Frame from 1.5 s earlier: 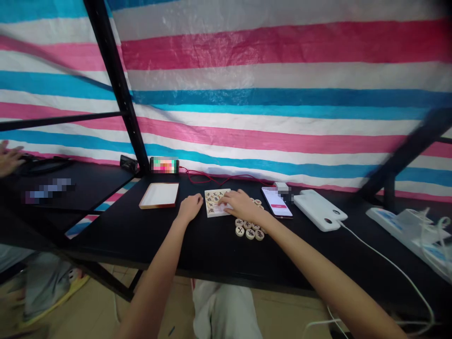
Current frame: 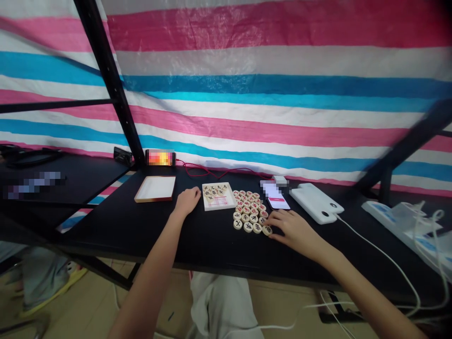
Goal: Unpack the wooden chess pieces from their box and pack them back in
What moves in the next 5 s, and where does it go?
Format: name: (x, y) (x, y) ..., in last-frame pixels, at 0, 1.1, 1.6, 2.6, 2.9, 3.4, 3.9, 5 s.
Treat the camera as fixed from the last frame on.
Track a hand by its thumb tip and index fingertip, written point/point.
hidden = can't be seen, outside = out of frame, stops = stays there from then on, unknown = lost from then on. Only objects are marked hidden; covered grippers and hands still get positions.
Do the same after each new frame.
round wooden chess piece: hidden (221, 188) (230, 194) (238, 236) stops
round wooden chess piece: hidden hidden hidden hidden hidden (213, 195) (241, 213) (248, 237)
right hand: (271, 233)/(264, 226) (222, 194)/(221, 191) (228, 203)/(227, 196) (241, 233)/(234, 224) (220, 201)/(214, 196) (215, 204)/(211, 197) (242, 218)/(240, 209) (221, 202)/(218, 197)

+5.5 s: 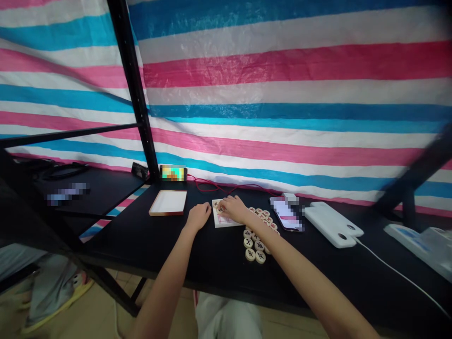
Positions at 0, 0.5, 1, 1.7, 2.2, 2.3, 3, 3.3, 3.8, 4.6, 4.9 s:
round wooden chess piece: (222, 208) (222, 208) (241, 217) (272, 259) stops
round wooden chess piece: hidden hidden hidden hidden hidden hidden (225, 203) (228, 203) (279, 251) (281, 261) (281, 261)
right hand: (220, 214)/(220, 208) (222, 215)/(221, 208) (240, 224)/(239, 216) (276, 265)/(270, 255) (252, 237)/(248, 231) (242, 224)/(239, 220) (224, 207)/(224, 204) (226, 208)/(227, 204) (281, 258)/(276, 249) (252, 227)/(249, 221) (230, 209)/(233, 208)

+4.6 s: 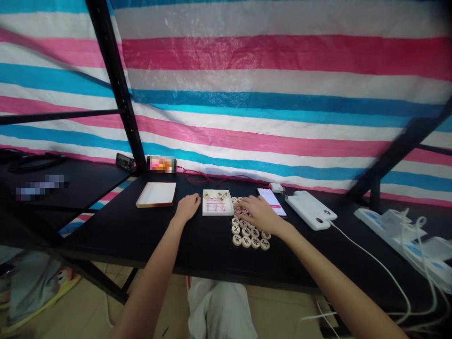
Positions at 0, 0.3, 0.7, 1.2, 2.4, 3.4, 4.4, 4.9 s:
round wooden chess piece: hidden (221, 195) (230, 204) (240, 250) stops
right hand: (240, 215)/(237, 209) (219, 199)/(223, 198) (226, 209)/(230, 205) (243, 256)/(239, 247) (230, 206)/(231, 200) (304, 243)/(298, 229) (299, 249)/(293, 236) (295, 246)/(288, 235)

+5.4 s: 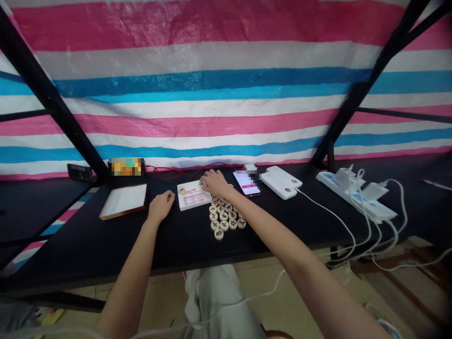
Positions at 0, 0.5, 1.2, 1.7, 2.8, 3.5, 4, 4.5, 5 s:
round wooden chess piece: (204, 184) (204, 183) (230, 233) stops
round wooden chess piece: (182, 190) (182, 190) (182, 190) (182, 190) (232, 228) (238, 235) stops
right hand: (204, 187)/(203, 183) (201, 189)/(203, 184) (234, 239)/(225, 228) (214, 211)/(209, 206) (232, 233)/(225, 225) (247, 234)/(243, 225) (259, 221)/(260, 228) (260, 224)/(260, 231) (236, 200)/(235, 204)

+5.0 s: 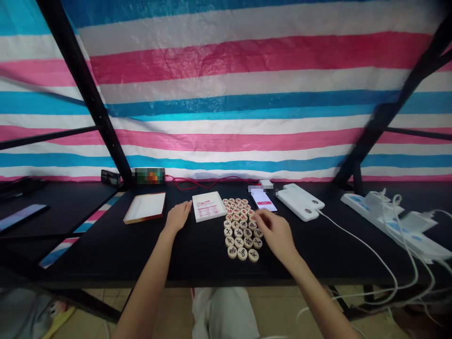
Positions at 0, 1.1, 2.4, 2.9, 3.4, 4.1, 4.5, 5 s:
folded red-lined chessboard sheet: (208, 207) (227, 196) (283, 240) (283, 240) (283, 240) (289, 242) (280, 231) (205, 206)
left hand: (191, 202)/(189, 211) (194, 204)/(190, 210) (179, 202)/(178, 207) (179, 202)/(178, 207) (181, 202)/(179, 206) (184, 203)/(182, 208) stops
right hand: (253, 216)/(251, 220) (230, 194)/(231, 192) (291, 227)/(295, 236) (290, 227)/(296, 237) (284, 232)/(283, 224) (287, 234)/(285, 231) (279, 222)/(272, 216) (207, 198)/(201, 191)

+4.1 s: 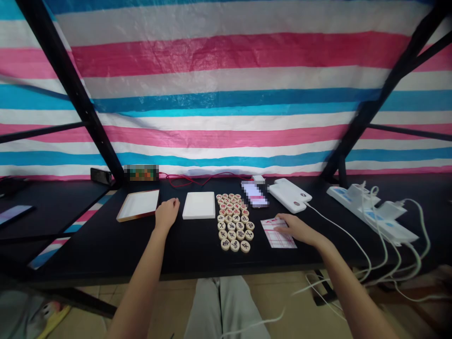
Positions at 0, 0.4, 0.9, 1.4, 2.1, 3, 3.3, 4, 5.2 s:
round wooden chess piece: (245, 246) (245, 246) (245, 246) (245, 246) (245, 246) (246, 248) (230, 221) (193, 211) (192, 214)
folded red-lined chessboard sheet: (279, 234) (269, 223) (200, 202) stops
left hand: (178, 200)/(176, 205) (180, 201)/(179, 204) (181, 198)/(179, 205) (187, 203)/(183, 209) (176, 197)/(175, 202) (185, 202)/(183, 208) stops
right hand: (277, 227)/(275, 224) (269, 215)/(263, 210) (201, 195)/(195, 188) (202, 201)/(194, 195) (216, 207)/(214, 204) (252, 255)/(246, 245) (230, 225)/(231, 217) (190, 217)/(193, 212) (237, 252)/(235, 243)

